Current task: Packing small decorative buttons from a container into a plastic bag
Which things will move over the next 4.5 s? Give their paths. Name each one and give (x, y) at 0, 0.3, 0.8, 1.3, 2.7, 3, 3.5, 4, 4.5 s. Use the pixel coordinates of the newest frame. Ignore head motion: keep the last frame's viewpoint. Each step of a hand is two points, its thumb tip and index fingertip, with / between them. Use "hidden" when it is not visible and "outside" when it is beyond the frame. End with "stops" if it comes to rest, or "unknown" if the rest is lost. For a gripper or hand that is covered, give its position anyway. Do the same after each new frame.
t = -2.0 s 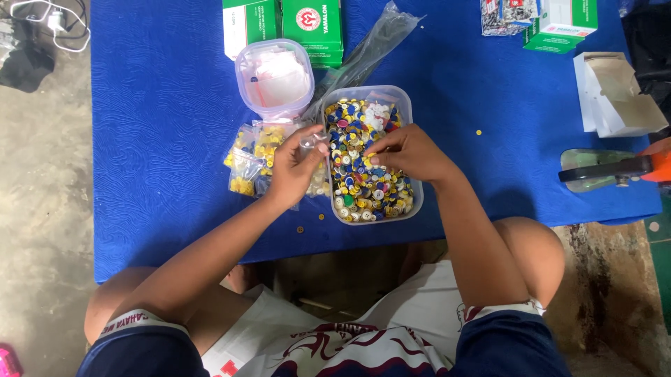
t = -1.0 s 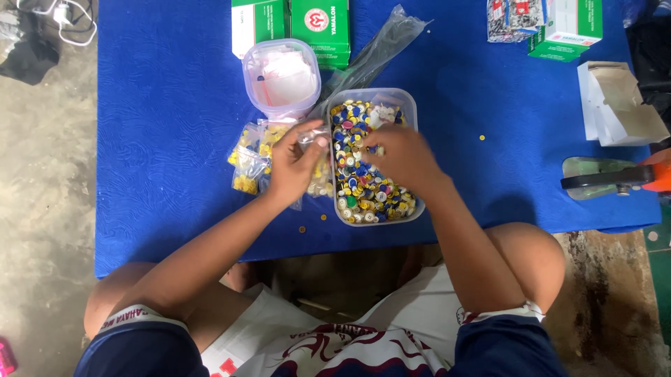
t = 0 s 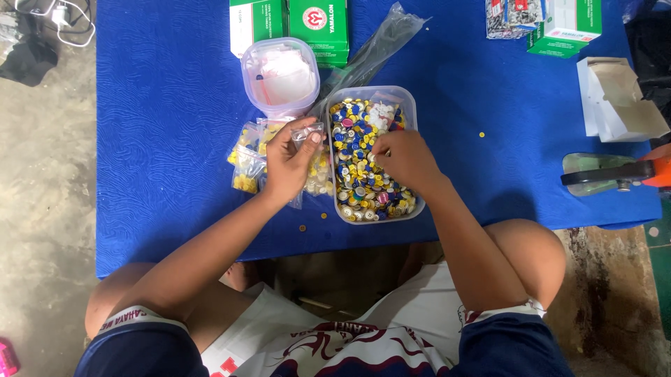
small clear zip bag of yellow buttons: (308, 139) (309, 139) (309, 139) (312, 144) (327, 170) (332, 158) (337, 158) (335, 161) (335, 150)
left hand: (317, 135)/(316, 120) (320, 137)/(317, 121) (319, 138)/(318, 123) (323, 141)/(322, 125) (329, 152)/(345, 134) (334, 147)/(338, 143) (338, 151)/(337, 144) (336, 154)/(336, 154) (322, 142)/(323, 141)
right hand: (377, 155)/(372, 151) (378, 148)/(375, 140) (363, 142)/(363, 137) (370, 138)/(369, 130) (341, 159)/(341, 157) (348, 149)/(340, 147) (346, 146)/(343, 134) (346, 152)/(348, 144) (350, 140)/(354, 132)

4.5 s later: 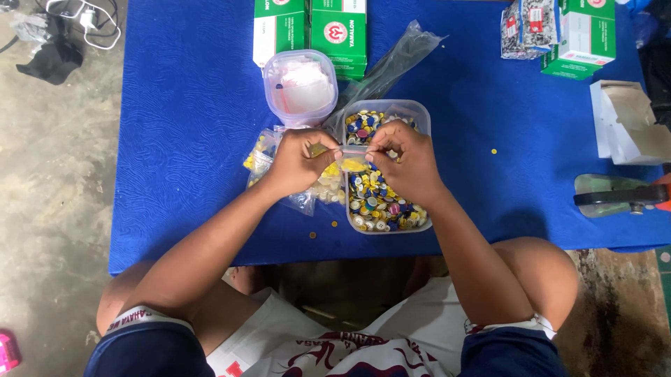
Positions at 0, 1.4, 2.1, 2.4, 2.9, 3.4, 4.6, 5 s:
small clear zip bag of yellow buttons: (354, 160) (316, 164) (316, 164) (316, 164) hidden hidden hidden hidden
small clear zip bag for blue buttons: hidden hidden (300, 87) (322, 104) (354, 152) (358, 192) (361, 178) (367, 193)
left hand: (339, 152)/(341, 151) (277, 162)/(277, 151) (299, 167)/(297, 162) (319, 127)/(300, 99) (342, 139)/(344, 140) (357, 167)/(336, 187) (356, 185)/(365, 150) (362, 192)/(386, 157)
right hand: (367, 151)/(372, 143) (299, 86)/(290, 79) (300, 87)/(296, 86) (337, 88)/(333, 87) (380, 132)/(378, 129) (364, 172)/(362, 150) (369, 180)/(360, 178) (368, 195)/(354, 191)

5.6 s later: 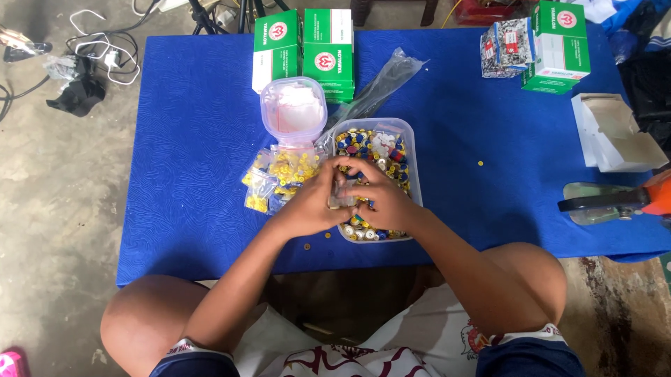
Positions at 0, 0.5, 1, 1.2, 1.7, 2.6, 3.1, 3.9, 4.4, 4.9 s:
small clear zip bag for blue buttons: (342, 195) (318, 170) (329, 174) (333, 177) (343, 180) (350, 186) (352, 185) (348, 174) (323, 157) (326, 157)
small blue button: hidden hidden hidden hidden (369, 164) (357, 179) (363, 176) hidden hidden hidden
left hand: (349, 209)/(347, 159) (335, 177)/(328, 152) (343, 179)/(339, 158) (347, 179)/(344, 159) (356, 192)/(353, 164) (374, 195)/(365, 170) (375, 201)/(366, 169) (367, 187)/(359, 158) (329, 162)/(325, 144) (336, 158)/(331, 140)
right hand: (359, 201)/(340, 196) (372, 175)/(365, 166) (362, 179)/(354, 163) (363, 175)/(361, 170) (372, 161)/(368, 155) (363, 179)/(353, 173) (363, 175)/(366, 169) (370, 155)/(369, 150) (370, 154)/(365, 145) (369, 156)/(362, 152)

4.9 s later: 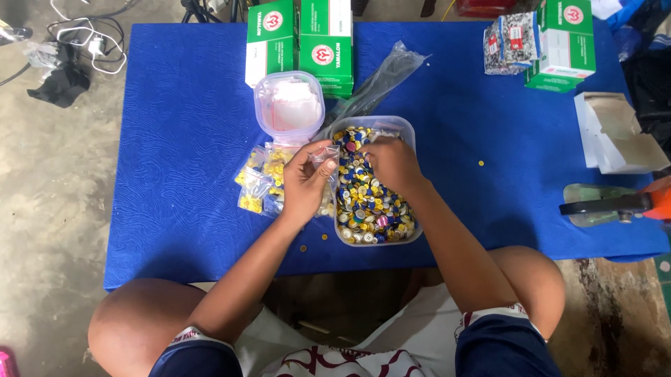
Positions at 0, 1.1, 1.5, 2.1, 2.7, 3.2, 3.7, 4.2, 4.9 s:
small clear zip bag for blue buttons: (324, 159) (343, 172) (316, 153) (313, 151) (322, 155) (336, 162) (323, 156) (333, 160) (330, 159)
left hand: (334, 161)/(329, 142) (363, 186)/(350, 152) (330, 159)/(318, 134) (325, 154)/(310, 132) (333, 160)/(320, 133) (356, 179)/(341, 144) (337, 162)/(326, 141) (345, 172)/(334, 146) (347, 169)/(334, 143)
right hand: (368, 156)/(361, 152) (351, 162)/(349, 156) (372, 160)/(369, 156) (346, 165)/(341, 156) (352, 156)/(348, 146) (347, 156)/(341, 142) (354, 177)/(351, 173) (364, 154)/(360, 144) (390, 148)/(383, 149)

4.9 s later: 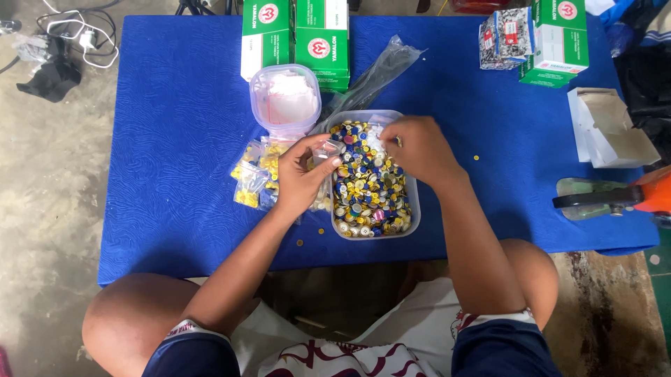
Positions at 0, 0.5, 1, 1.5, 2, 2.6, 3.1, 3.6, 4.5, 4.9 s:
small clear zip bag for blue buttons: (327, 152) (326, 152) (329, 153) (339, 159) (319, 149) (319, 150) (332, 155) (341, 159) (343, 167) (338, 159)
small blue button: hidden hidden hidden hidden hidden hidden (369, 145) (349, 149) hidden hidden
left hand: (343, 161)/(331, 135) (341, 160)/(330, 136) (343, 161)/(331, 136) (356, 174)/(344, 142) (335, 156)/(323, 133) (333, 154)/(322, 134) (351, 168)/(337, 139) (358, 175)/(344, 144) (364, 181)/(350, 149) (354, 172)/(344, 142)
right hand: (387, 140)/(380, 142) (379, 174)/(377, 163) (374, 157)/(373, 158) (356, 141)/(357, 135) (360, 148)/(359, 142) (370, 148)/(367, 151) (370, 139)/(364, 140) (355, 151)/(346, 144) (349, 162)/(349, 148) (362, 151)/(367, 134)

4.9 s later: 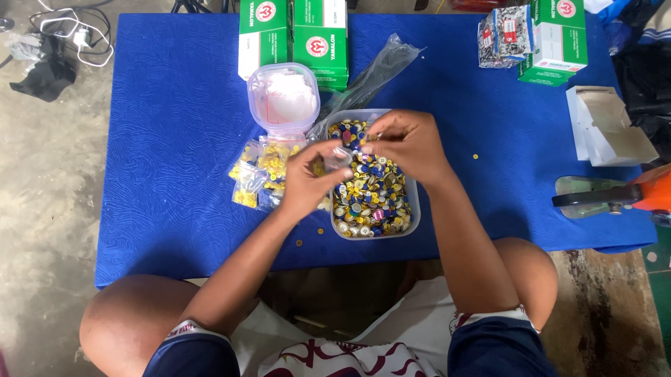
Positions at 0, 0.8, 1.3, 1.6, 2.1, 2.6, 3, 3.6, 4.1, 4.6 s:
small clear zip bag for blue buttons: (338, 159) (316, 147) (316, 148) (317, 149) (319, 149) (338, 159) (340, 160) (318, 149) stops
left hand: (354, 172)/(343, 142) (331, 151)/(317, 130) (332, 152)/(319, 132) (332, 151)/(320, 133) (332, 152)/(321, 133) (356, 174)/(345, 144) (356, 179)/(345, 144) (333, 152)/(323, 133) stops
right hand: (362, 151)/(366, 134) (363, 148)/(357, 141) (359, 169)/(355, 162) (351, 171)/(341, 155) (348, 163)/(343, 157) (356, 152)/(353, 139) (352, 151)/(341, 140) (359, 170)/(355, 165) (357, 170)/(353, 163) (352, 173)/(351, 162)

